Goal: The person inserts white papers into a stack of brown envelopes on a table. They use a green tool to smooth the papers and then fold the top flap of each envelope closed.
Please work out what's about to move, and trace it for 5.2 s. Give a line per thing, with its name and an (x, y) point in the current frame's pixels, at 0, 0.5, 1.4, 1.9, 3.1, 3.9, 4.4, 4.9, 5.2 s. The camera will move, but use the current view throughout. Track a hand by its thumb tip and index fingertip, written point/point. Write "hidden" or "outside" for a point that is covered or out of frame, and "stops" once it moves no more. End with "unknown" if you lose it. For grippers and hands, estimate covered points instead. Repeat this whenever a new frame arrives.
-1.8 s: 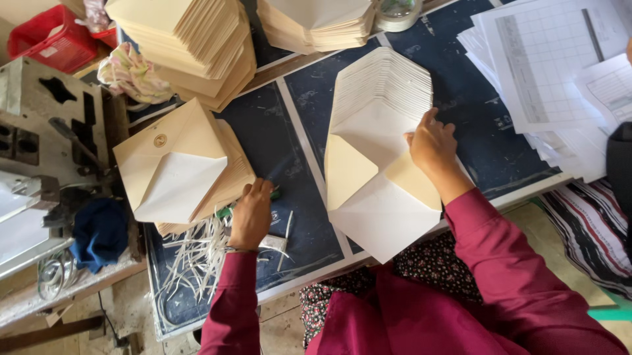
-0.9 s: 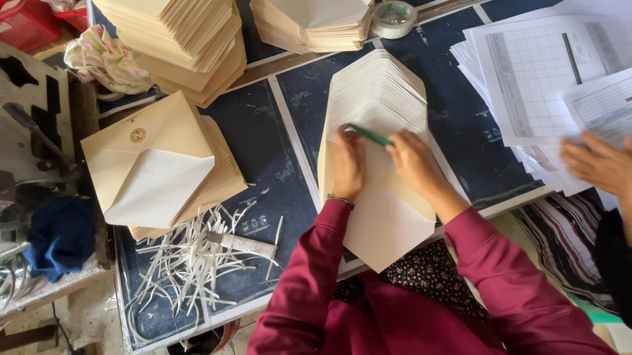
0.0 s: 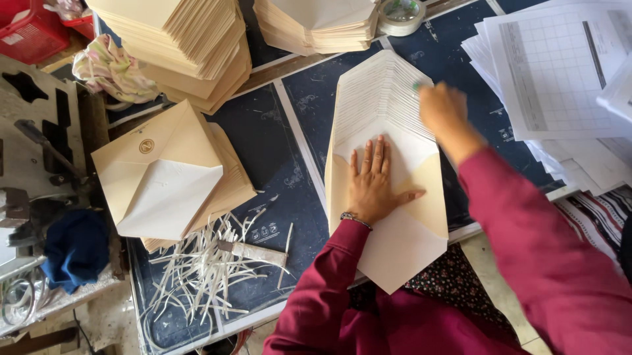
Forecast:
green pen-shaped tool: (419, 87) (422, 92) (426, 170) (418, 190) (354, 202) (351, 169) (422, 185) (414, 244) (449, 202)
fanned stack of open white-lined envelopes: (387, 170) (387, 176) (385, 186) (382, 191) (381, 197) (382, 206) (382, 205) (380, 206) (380, 212)
left hand: (425, 203)/(390, 150) (423, 214)/(389, 160) (420, 235)/(388, 177) (416, 245)/(386, 185) (413, 268)/(387, 212) (418, 277)/(385, 214) (420, 278)/(386, 213) (412, 278)/(385, 215) (416, 284)/(384, 220)
right hand: (427, 102)/(424, 104) (427, 106)/(427, 105) (427, 196)/(420, 189) (415, 220)/(413, 204) (372, 214)/(359, 207) (365, 164)/(353, 151) (423, 187)/(416, 169) (415, 262)/(404, 219) (429, 201)/(427, 185)

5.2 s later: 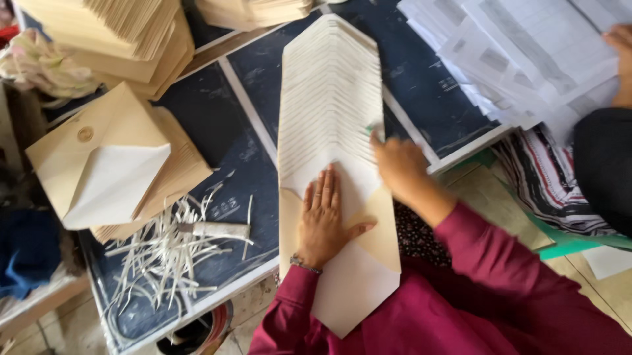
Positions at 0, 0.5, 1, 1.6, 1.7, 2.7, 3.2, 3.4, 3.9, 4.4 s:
green pen-shaped tool: (372, 130) (353, 170) (356, 73) (364, 52) (369, 43) (410, 74) stops
left hand: (375, 235)/(339, 181) (363, 222)/(334, 173) (379, 190)/(328, 136) (379, 196)/(328, 140) stops
right hand: (379, 157)/(377, 143) (380, 196)/(366, 180) (379, 106)/(371, 103) (375, 87)/(372, 86) (374, 68)/(368, 66) (357, 78)/(354, 75) (343, 82)/(348, 85) (343, 83)/(346, 86) (363, 74)/(365, 76) (363, 81)/(361, 78)

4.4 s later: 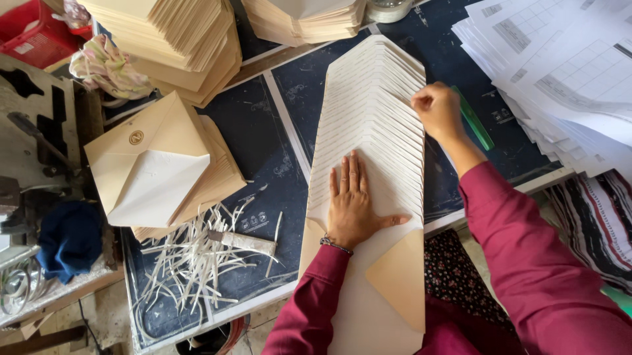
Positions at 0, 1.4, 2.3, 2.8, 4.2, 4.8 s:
right hand: (410, 103)/(408, 100) (395, 103)/(412, 97) (402, 98)/(415, 93) (400, 91)/(404, 94) (398, 88)/(402, 91) (401, 73)/(413, 73)

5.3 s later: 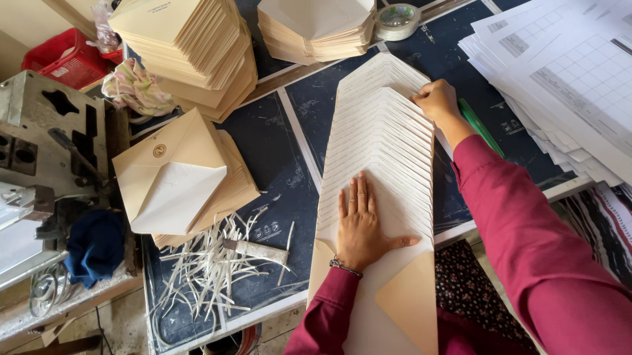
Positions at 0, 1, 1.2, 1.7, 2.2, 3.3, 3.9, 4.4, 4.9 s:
fanned stack of open white-lined envelopes: (377, 215) (377, 214) (377, 214) (376, 217) (377, 219) (378, 191) (383, 183) stops
right hand: (406, 96)/(407, 96) (404, 95)/(418, 87) (403, 89)/(418, 83) (405, 94)/(408, 89) (405, 81)/(431, 73) (431, 123)/(436, 106) (388, 267)/(389, 249) (441, 78)/(437, 74) (430, 60)/(435, 59)

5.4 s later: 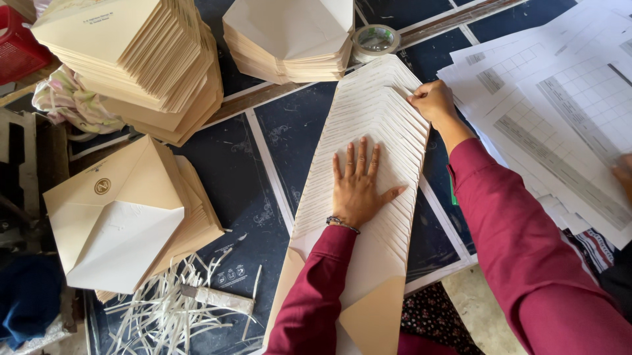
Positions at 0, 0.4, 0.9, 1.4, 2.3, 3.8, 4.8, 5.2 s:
right hand: (404, 98)/(405, 97) (403, 92)/(415, 91) (401, 90)/(402, 90) (406, 92)/(419, 88) (409, 82)/(416, 94) (406, 87)/(412, 87) (426, 85)/(425, 82) (374, 253)/(379, 246)

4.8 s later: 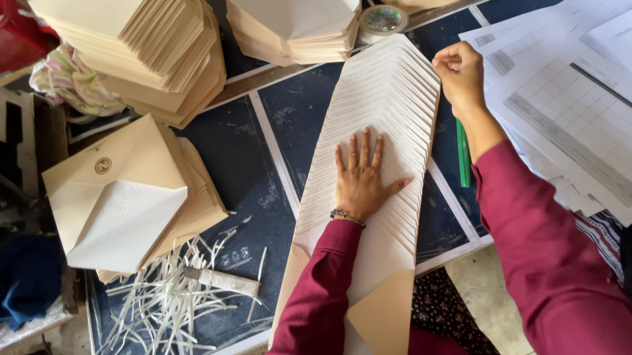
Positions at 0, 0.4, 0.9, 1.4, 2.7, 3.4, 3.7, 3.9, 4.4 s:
knife with white wrapped handle: (222, 281) (222, 281) (222, 281) (194, 273) (414, 132) (417, 109) (420, 111) (422, 106) (422, 89)
left hand: (415, 183)/(383, 135) (410, 180)/(380, 134) (404, 175)/(386, 139) (395, 184)/(380, 150) (406, 185)/(409, 157) (406, 186)/(407, 160) (408, 187)/(407, 162) (407, 188)/(408, 161) (408, 187)/(409, 157)
right hand: (435, 60)/(434, 57) (381, 230)/(386, 224) (335, 237)/(334, 232) (212, 305)/(201, 295) (416, 148)/(413, 136) (414, 119)/(423, 105) (414, 124)/(428, 106) (416, 120)/(431, 102) (419, 102)/(432, 82)

